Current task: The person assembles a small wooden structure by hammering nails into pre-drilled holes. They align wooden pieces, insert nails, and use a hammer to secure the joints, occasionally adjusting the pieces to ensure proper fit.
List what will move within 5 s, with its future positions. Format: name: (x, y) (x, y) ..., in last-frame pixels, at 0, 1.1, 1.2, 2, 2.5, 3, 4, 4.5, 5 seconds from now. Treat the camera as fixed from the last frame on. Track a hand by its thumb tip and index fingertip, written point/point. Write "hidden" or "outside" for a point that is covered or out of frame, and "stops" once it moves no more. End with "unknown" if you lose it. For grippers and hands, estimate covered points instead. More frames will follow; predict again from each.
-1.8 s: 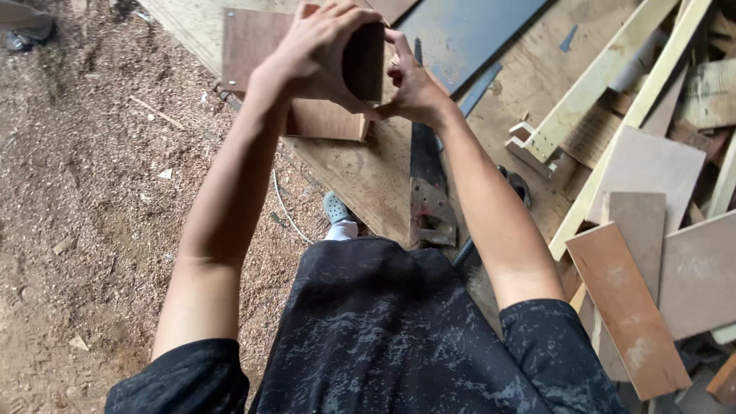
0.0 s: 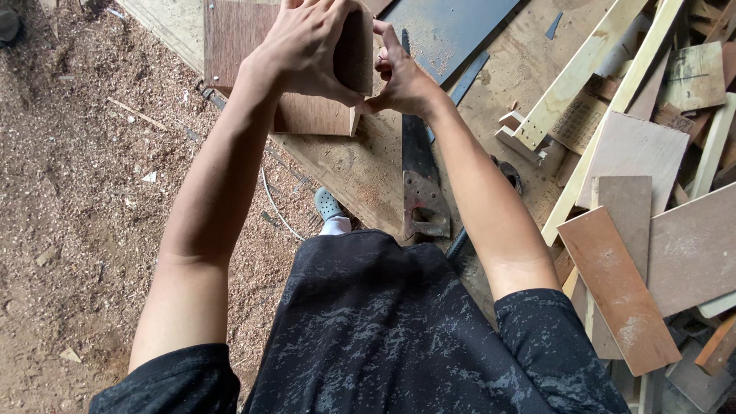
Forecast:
claw hammer with black handle: (497, 190) (497, 190) (497, 190) (497, 190) (497, 190) (497, 190) (482, 158) (410, 64) (426, 69)
small plywood box structure: (285, 60) (286, 60) (290, 59) (296, 65) (313, 60) (313, 60) (302, 74) (305, 66) (304, 63)
small metal nail: hidden (383, 54) (378, 68) (451, 114) (442, 171) hidden hidden hidden hidden
left hand: (359, 114)/(351, 1) (362, 107)/(357, 6) (365, 105)/(360, 6) (361, 115)/outside (447, 177)/(454, 168) (424, 145)/(437, 142) (361, 121)/outside (365, 120)/(366, 15) (362, 115)/(366, 2)
right hand: (358, 112)/(364, 20) (388, 59)/(383, 58) (377, 77)/(378, 66) (451, 119)/(451, 113) (441, 172)/(443, 166) (471, 170)/(484, 163) (452, 168)/(467, 177) (362, 123)/(376, 44) (377, 109)/(404, 108)

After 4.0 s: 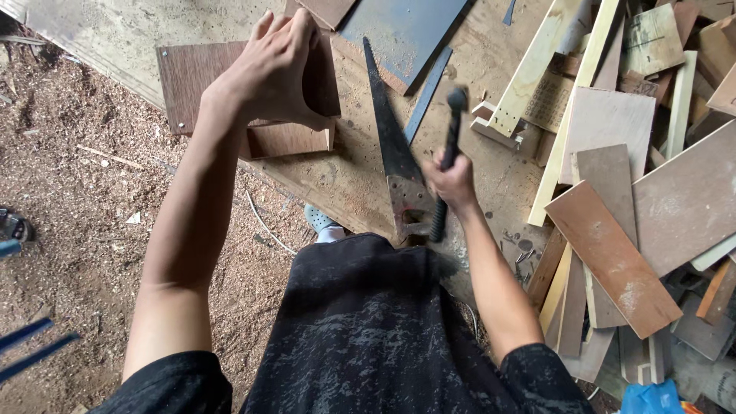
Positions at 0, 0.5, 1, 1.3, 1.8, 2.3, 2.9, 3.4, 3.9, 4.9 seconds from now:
claw hammer with black handle: (450, 149) (352, 48) (362, 44) (362, 51) (358, 53) (353, 53) (344, 57) (341, 54) (345, 50) (348, 55)
small plywood box structure: (247, 94) (248, 89) (247, 87) (248, 89) (247, 90) (249, 92) (251, 85) (251, 74) (249, 72) (251, 79)
small metal nail: hidden hidden hidden hidden hidden hidden hidden (320, 71) (326, 77) (328, 85)
left hand: (322, 130)/(305, 10) (326, 129)/(307, 28) (323, 124)/(305, 16) (324, 126)/(307, 16) (324, 125)/(304, 14) (322, 122)/(304, 19) (302, 46)/(303, 61) (318, 78)/(321, 67) (323, 85)/(323, 77) (328, 91)/(323, 85)
right hand: (423, 163)/(440, 169) (321, 132)/(324, 54) (335, 117)/(362, 112) (334, 118)/(355, 110) (333, 119)/(357, 112) (346, 109)/(369, 105) (334, 94)/(359, 87) (333, 83)/(356, 76) (333, 79)/(358, 72) (330, 87)/(361, 83)

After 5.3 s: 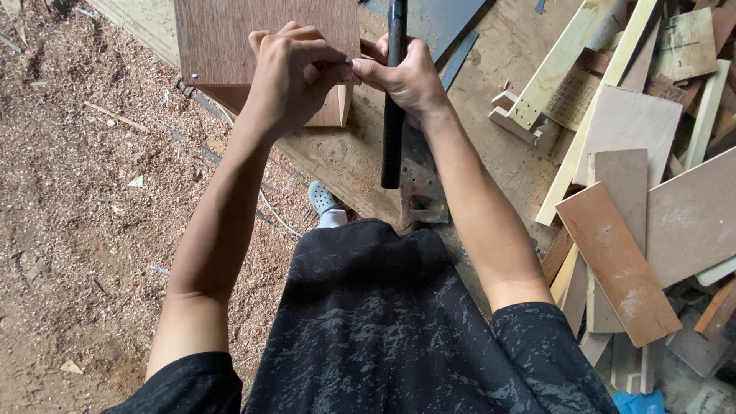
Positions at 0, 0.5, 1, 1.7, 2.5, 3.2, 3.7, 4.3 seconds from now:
claw hammer with black handle: (396, 58) (395, 55) (394, 49) (456, 69) (406, 63) (402, 68) (407, 62) (410, 61)
right hand: (361, 67)/(385, 61) (355, 63)/(381, 55) (358, 62)/(381, 53) (431, 78)/(444, 76) (401, 93)/(406, 33) (405, 103)/(409, 53) (402, 91)/(406, 33) (409, 92)/(411, 40)

